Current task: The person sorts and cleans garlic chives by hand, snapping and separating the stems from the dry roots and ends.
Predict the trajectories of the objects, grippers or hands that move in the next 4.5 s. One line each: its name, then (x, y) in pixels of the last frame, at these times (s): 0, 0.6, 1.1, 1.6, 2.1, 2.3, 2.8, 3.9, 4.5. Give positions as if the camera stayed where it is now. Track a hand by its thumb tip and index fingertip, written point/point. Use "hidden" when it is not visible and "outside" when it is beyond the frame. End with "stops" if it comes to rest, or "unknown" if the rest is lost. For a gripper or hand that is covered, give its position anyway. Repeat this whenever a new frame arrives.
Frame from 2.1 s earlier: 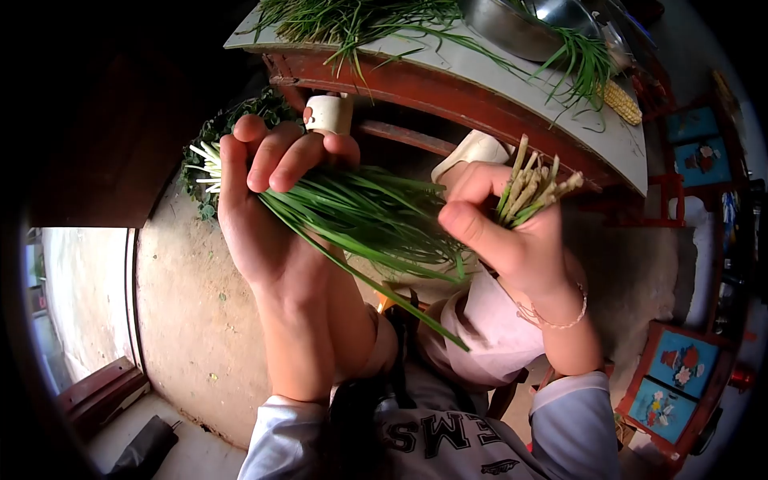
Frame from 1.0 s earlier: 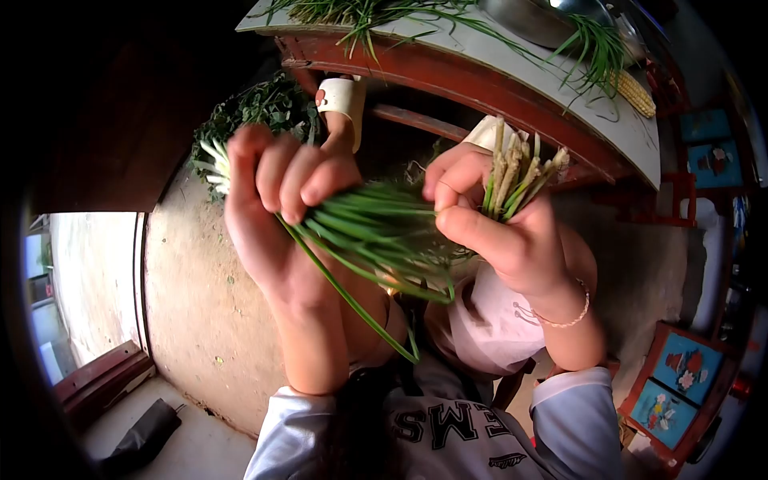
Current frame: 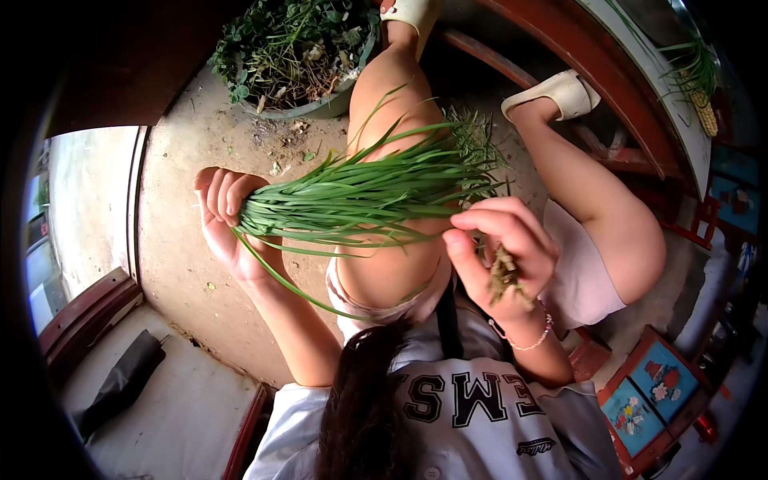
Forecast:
small bunch of chives with dry brown roots: (502, 262) (476, 269) (469, 268) (470, 281) (452, 269) (491, 266) (534, 250) (545, 225) (476, 165)
right hand: (453, 231)/(466, 217) (443, 225)/(448, 219) (448, 224)/(453, 220) (442, 240)/(433, 227) (425, 229)/(434, 225) (453, 239)/(461, 236) (487, 205)/(495, 193) (523, 197)/(533, 196) (439, 147)/(442, 137)

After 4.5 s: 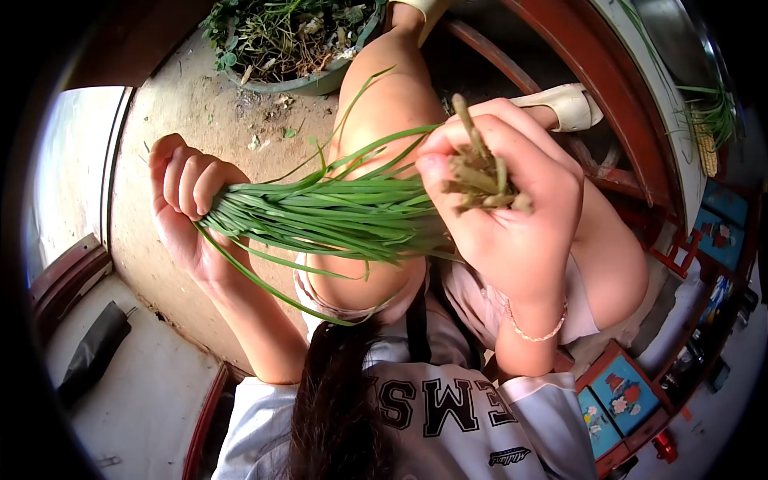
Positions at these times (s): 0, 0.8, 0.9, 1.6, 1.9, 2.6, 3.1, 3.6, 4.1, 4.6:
large bunch of green chives with white stems: (314, 216) (297, 235) (297, 234) (318, 239) (316, 240) (318, 233) (307, 232) (296, 231) (292, 230) (289, 230)
small bunch of chives with dry brown roots: (482, 186) (564, 161) (563, 160) (573, 183) (543, 229) (537, 213) (555, 189) (524, 228) (511, 248) (497, 248)
left hand: (157, 147)/(152, 174) (141, 157)/(137, 182) (142, 157)/(137, 182) (159, 150)/(151, 168) (158, 147)/(151, 167) (168, 137)/(163, 160) (163, 138)/(156, 163) (167, 152)/(159, 170) unknown
right hand: (440, 157)/(448, 147) (554, 110)/(545, 120) (550, 112)/(544, 119) (554, 149)/(544, 144) (496, 204)/(499, 187) (504, 194)/(500, 201) (533, 164)/(526, 166) (510, 204)/(503, 199) (471, 238)/(478, 229) (461, 242)/(470, 253)

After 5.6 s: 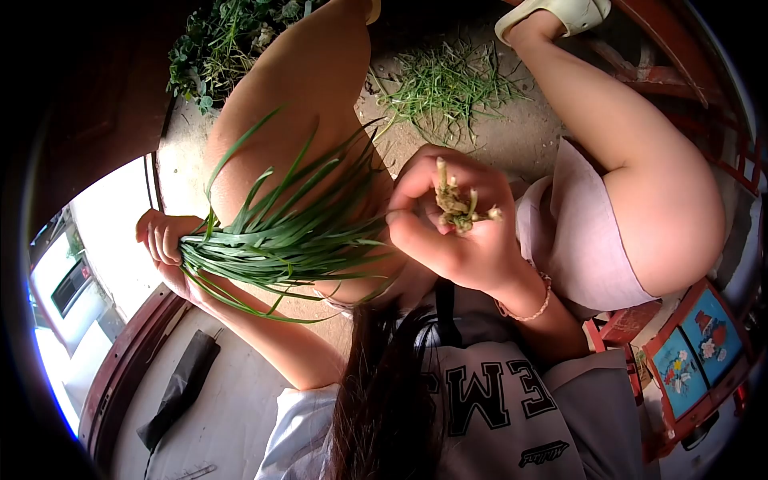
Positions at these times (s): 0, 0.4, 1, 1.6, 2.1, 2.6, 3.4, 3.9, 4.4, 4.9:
small bunch of chives with dry brown roots: (456, 209) (505, 164) (474, 219) (444, 245) (436, 227) (452, 217) (439, 196) (462, 173) (468, 190) (452, 250)
right hand: (400, 213)/(410, 210) (465, 152)/(466, 165) (430, 216)/(429, 216) (412, 242)/(409, 242) (410, 230)/(407, 217) (405, 216)/(412, 208) (400, 201)/(405, 194) (432, 167)/(429, 168) (424, 180)/(421, 180) (404, 236)/(408, 231)

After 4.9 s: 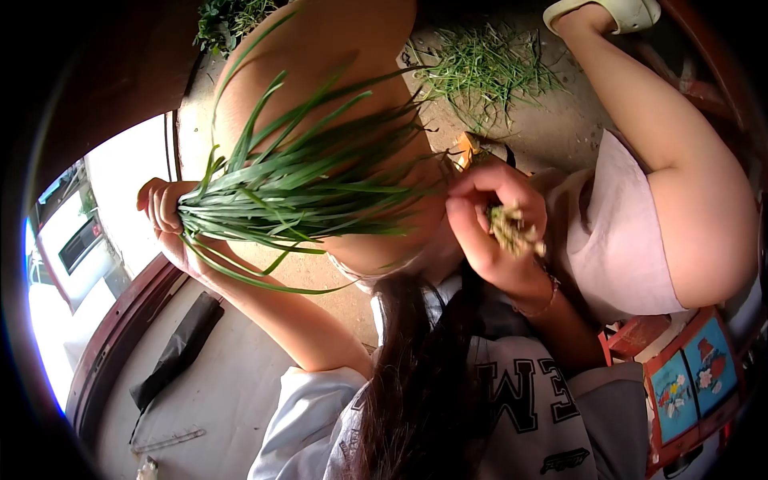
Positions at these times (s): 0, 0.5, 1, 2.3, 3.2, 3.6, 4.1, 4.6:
large bunch of green chives with white stems: (274, 202) (275, 197) (278, 199) (264, 224) stops
small bunch of chives with dry brown roots: (504, 221) (469, 256) (481, 236) (409, 259) (408, 265) (406, 264) (388, 275) (385, 275)
left hand: (144, 193)/(141, 210) (143, 194)/(143, 211) (149, 190)/(148, 207) (102, 232)/(106, 255) stops
right hand: (452, 199)/(457, 193) (413, 242)/(422, 237) (445, 215)/(449, 216) (355, 240)/(366, 228) (362, 223)/(364, 218) (356, 226)/(358, 215) (351, 245)/(326, 226) (341, 249)/(320, 231)

